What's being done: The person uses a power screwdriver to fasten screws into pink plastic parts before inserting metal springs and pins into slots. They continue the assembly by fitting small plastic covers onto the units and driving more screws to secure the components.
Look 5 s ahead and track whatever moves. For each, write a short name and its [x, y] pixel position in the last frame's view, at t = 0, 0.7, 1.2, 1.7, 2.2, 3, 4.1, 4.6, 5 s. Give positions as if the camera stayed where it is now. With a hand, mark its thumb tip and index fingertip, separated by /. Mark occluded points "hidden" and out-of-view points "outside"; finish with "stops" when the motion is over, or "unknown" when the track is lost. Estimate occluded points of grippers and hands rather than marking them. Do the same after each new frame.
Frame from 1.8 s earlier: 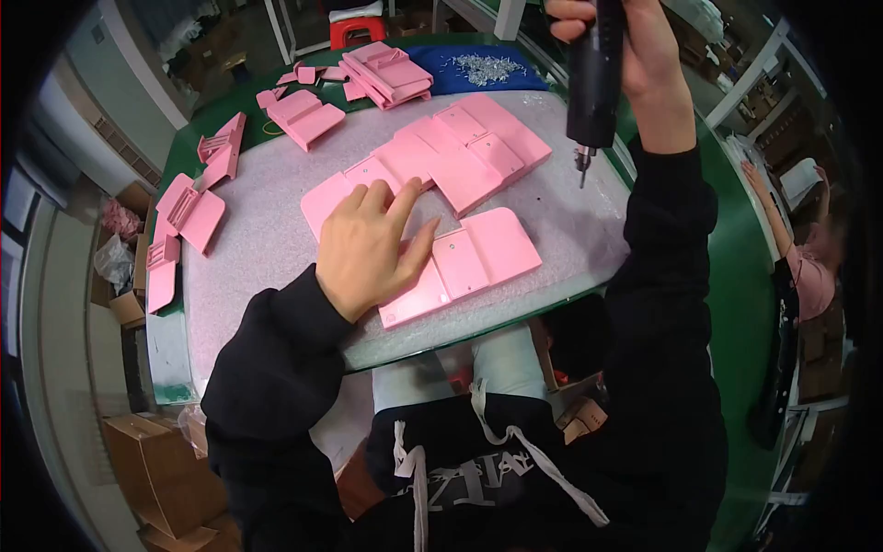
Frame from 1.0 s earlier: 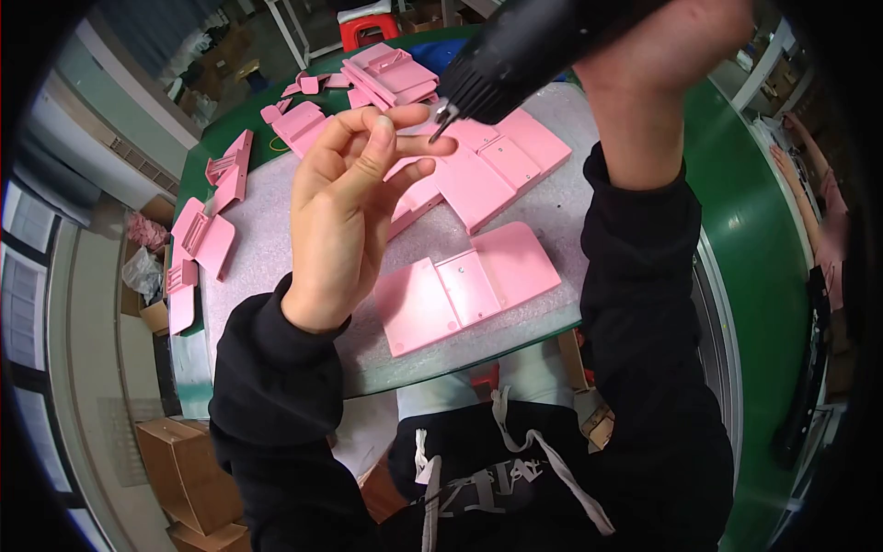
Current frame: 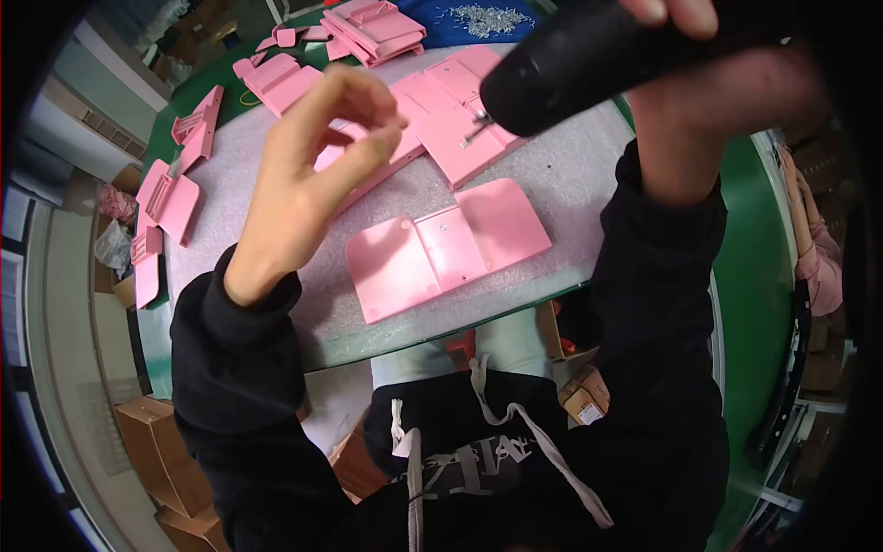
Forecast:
black electric screwdriver: [628, 41] [538, 163] [585, 277] [582, 375] [660, 113] [613, 137] stops
small metal screw: [464, 142] [406, 280] hidden hidden hidden hidden hidden hidden hidden
pink plastic unit: [450, 248] [444, 259] [447, 261] [450, 257] [456, 255] [502, 411] [397, 450] [337, 514] hidden
pink plastic unit: [366, 152] [366, 152] [366, 152] [366, 152] [366, 152] [366, 152] [366, 152] [352, 155] [189, 311]
left hand: [393, 138]/[387, 116] [445, 250]/[396, 238] [441, 254]/[405, 231] [448, 255]/[413, 229] [484, 288]/[420, 234] [388, 466]/[443, 415] [390, 468]/[379, 424] [328, 528]/[322, 522] [371, 497]/[365, 497]

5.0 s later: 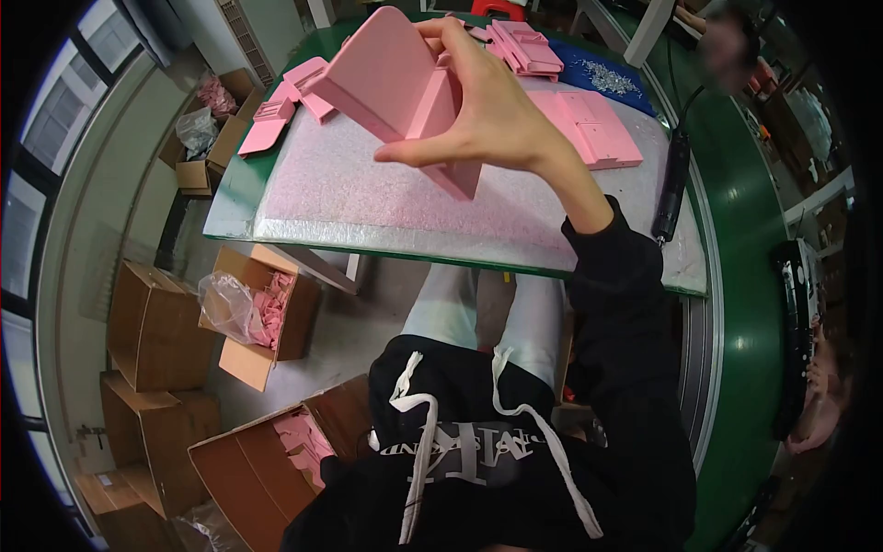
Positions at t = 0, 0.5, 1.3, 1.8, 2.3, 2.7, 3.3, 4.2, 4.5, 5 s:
pink plastic unit: [407, 103] [369, 301] [304, 443] hidden hidden hidden hidden hidden hidden hidden
pink plastic unit: [597, 142] [597, 142] [590, 147] [373, 287] [375, 342] [278, 402] [305, 435] hidden hidden hidden
pink plastic unit: [579, 109] [579, 109] [579, 109] [579, 109] [579, 109] [579, 109] [549, 113] [343, 379] [302, 450] hidden
left hand: [330, 447]/[324, 444] [391, 316]/[372, 270] [285, 453]/[277, 455] [359, 366]/[318, 303] [366, 372]/[379, 314] [277, 408]/[271, 389] [323, 438]/[323, 436] [341, 393]/[333, 346] [293, 462]/[278, 455] [311, 438]/[306, 441]
right hand: [393, 153]/[403, 40] [382, 277]/[389, 275] [583, 140]/[612, 128] [391, 279]/[403, 229] [479, 310]/[439, 312] [594, 200]/[565, 190] [527, 135]/[547, 78] [578, 268]/[501, 270] [471, 200]/[462, 197] [309, 110]/[340, 70]

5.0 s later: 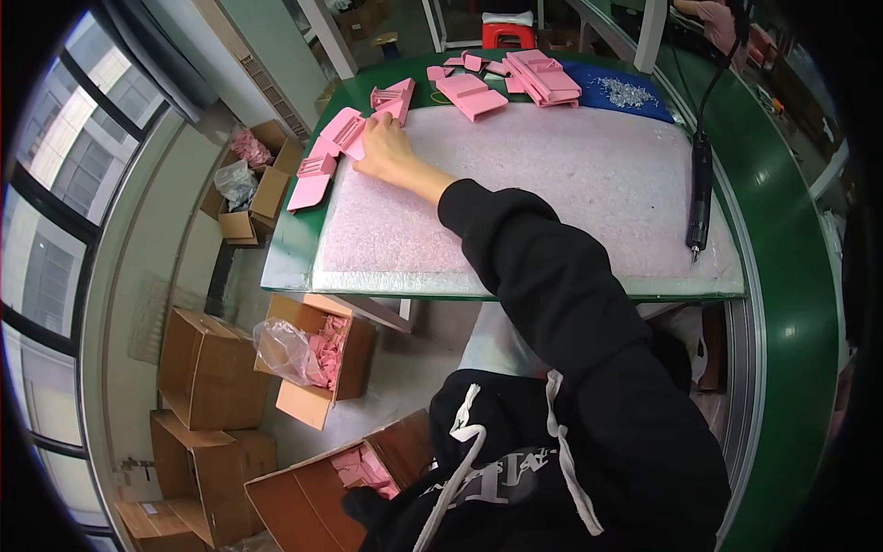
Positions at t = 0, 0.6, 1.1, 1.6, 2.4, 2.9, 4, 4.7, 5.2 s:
pink plastic unit: [350, 134] [592, 181] [613, 185] [612, 187] [613, 197] stops
pink plastic unit: [315, 172] [318, 167] [387, 210] [466, 210] [495, 188] stops
stack of pink plastic panels: [542, 77] [542, 77] [542, 77] [542, 77] [541, 78] [506, 63] [369, 158] stops
small pink plastic cover: hidden hidden hidden hidden hidden hidden [503, 74] [608, 142] [620, 147]
left hand: [372, 472]/[366, 475] [338, 180]/[298, 166] [402, 233]/[353, 209] [436, 243]/[469, 176] [501, 139]/[480, 134] [488, 138]/[474, 139] [490, 150]/[486, 146] [494, 142]/[486, 148] [496, 143]/[488, 149]
right hand: [351, 165]/[374, 123] [635, 212]/[616, 158] [650, 220]/[631, 165] [633, 215]/[615, 165] [526, 83]/[554, 48] [495, 70]/[522, 51] [505, 89]/[522, 86] [628, 160]/[619, 152] [623, 170]/[609, 158]

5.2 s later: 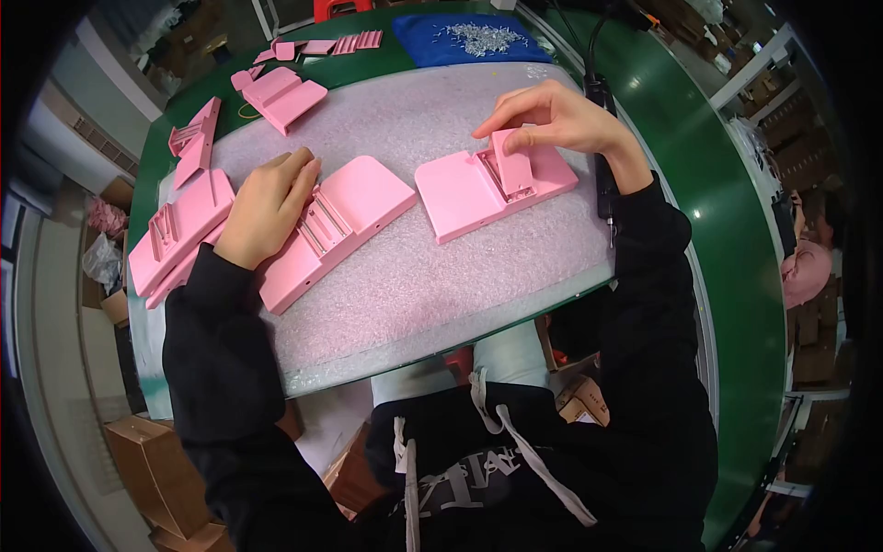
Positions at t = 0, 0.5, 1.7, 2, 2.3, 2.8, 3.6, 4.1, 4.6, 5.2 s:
pink plastic unit: [331, 228] [331, 228] [331, 228] [331, 228] [331, 228] [331, 228] [337, 243] [345, 247] [342, 235] [342, 235]
small pink plastic cover: hidden hidden [332, 46] [298, 108] [312, 170] [328, 207] [324, 238] [333, 245] [337, 234] [336, 231]
left hand: [313, 168]/[307, 175] [311, 168]/[302, 177] [318, 162]/[330, 166] [279, 132]/[298, 125] [327, 215]/[333, 194] [323, 208]/[323, 180] [310, 304]/[316, 206] [322, 247]/[313, 206] [328, 235]/[324, 213] [229, 175]/[229, 157]
right hand: [506, 157]/[481, 142] [507, 178]/[484, 151] [344, 38]/[345, 26] [323, 88]/[320, 82] [320, 133]/[306, 123] [352, 212]/[315, 171] [361, 258]/[329, 221] [374, 265]/[325, 226] [347, 69]/[356, 55] [329, 20]/[344, 18]

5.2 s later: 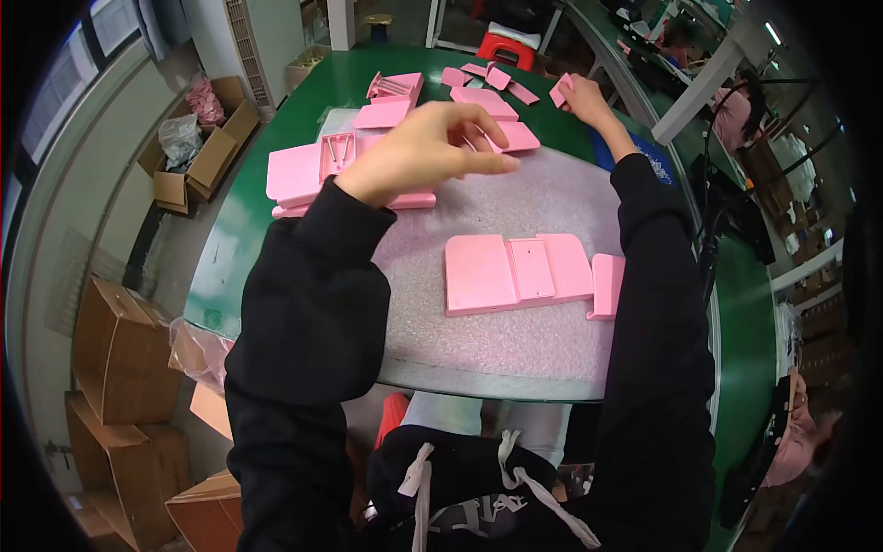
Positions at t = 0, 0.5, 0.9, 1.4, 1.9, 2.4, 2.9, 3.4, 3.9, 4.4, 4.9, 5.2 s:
pink plastic unit: [390, 98] [390, 98] [390, 100] [426, 69] [628, 152] [583, 195] [583, 205] [582, 206] [580, 202] [589, 192] [601, 191] [603, 184]
small pink plastic cover: [561, 91] [489, 63] [502, 65] [524, 69] [706, 187] [661, 184] [634, 192] [612, 189] [605, 195] [609, 184] [615, 187] [610, 179]
left hand: [511, 173]/[493, 153] [382, 175]/[365, 138] [384, 169]/[358, 152] [379, 61]/[382, 57] [620, 174]/[585, 77] [587, 210]/[541, 171] [585, 215]/[556, 170] [578, 220]/[558, 172] [577, 218]/[556, 169] [587, 210]/[556, 162] [591, 213]/[563, 167] [597, 203]/[562, 168]
right hand: [555, 83]/[561, 87] [472, 33]/[478, 59] [373, 110]/[403, 111] [458, 69]/[443, 75] [651, 171]/[623, 155] [624, 156]/[613, 151] [632, 185]/[615, 164] [608, 175]/[597, 161] [607, 196]/[601, 170] [596, 195]/[621, 198] [598, 195]/[615, 176] [599, 192]/[611, 169]

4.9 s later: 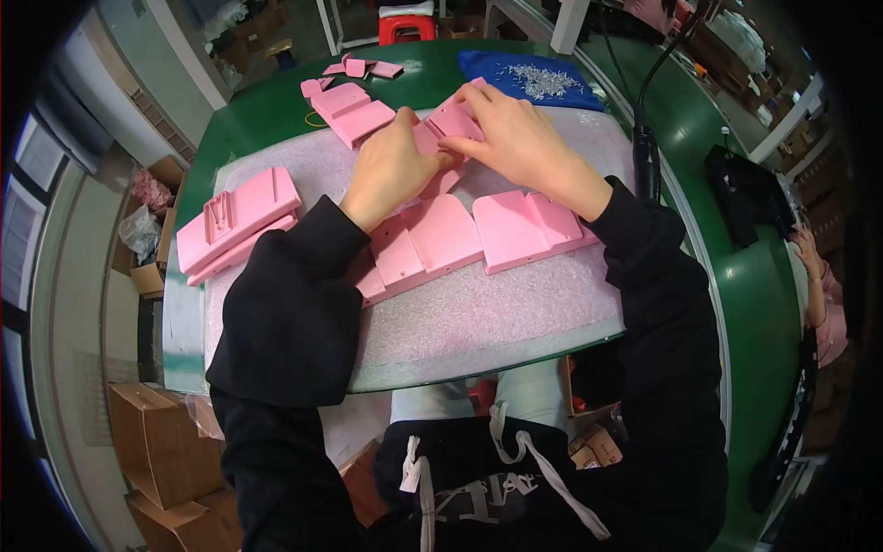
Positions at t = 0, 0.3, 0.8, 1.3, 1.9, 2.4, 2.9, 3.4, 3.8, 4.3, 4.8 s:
black electric screwdriver: [646, 172] [646, 172] [646, 172] [646, 172] [646, 172] [646, 172] [646, 172] [646, 172] [685, 190] [766, 103] [759, 112]
pink plastic unit: [444, 135] [444, 127] [475, 128] [461, 161] [454, 169] [418, 183] [393, 183] stops
pink plastic unit: [350, 112] [350, 112] [350, 112] [350, 112] [350, 112] [349, 116] [562, 127] [550, 155] stops
small pink plastic cover: [454, 124] [445, 119] [475, 116] [464, 150] [455, 160] [422, 170] [387, 181] [387, 181] hidden hidden hidden
left hand: [455, 161]/[412, 128] [457, 148]/[412, 129] [439, 150]/[415, 96] [447, 195]/[437, 130] [451, 189]/[416, 144] [434, 156]/[426, 145] [391, 175]/[361, 174] [415, 156]/[389, 120] [551, 254]/[544, 213] [546, 83]/[543, 76] [543, 76]/[550, 75]
right hand: [449, 141]/[470, 109] [456, 136]/[460, 105] [504, 122]/[464, 109] [489, 175]/[457, 161] [491, 175]/[458, 148] [324, 138]/[345, 110] [585, 149]/[542, 103] [659, 138]/[688, 152] [675, 121]/[656, 128] [780, 51]/[769, 48] [775, 64]/[768, 65]

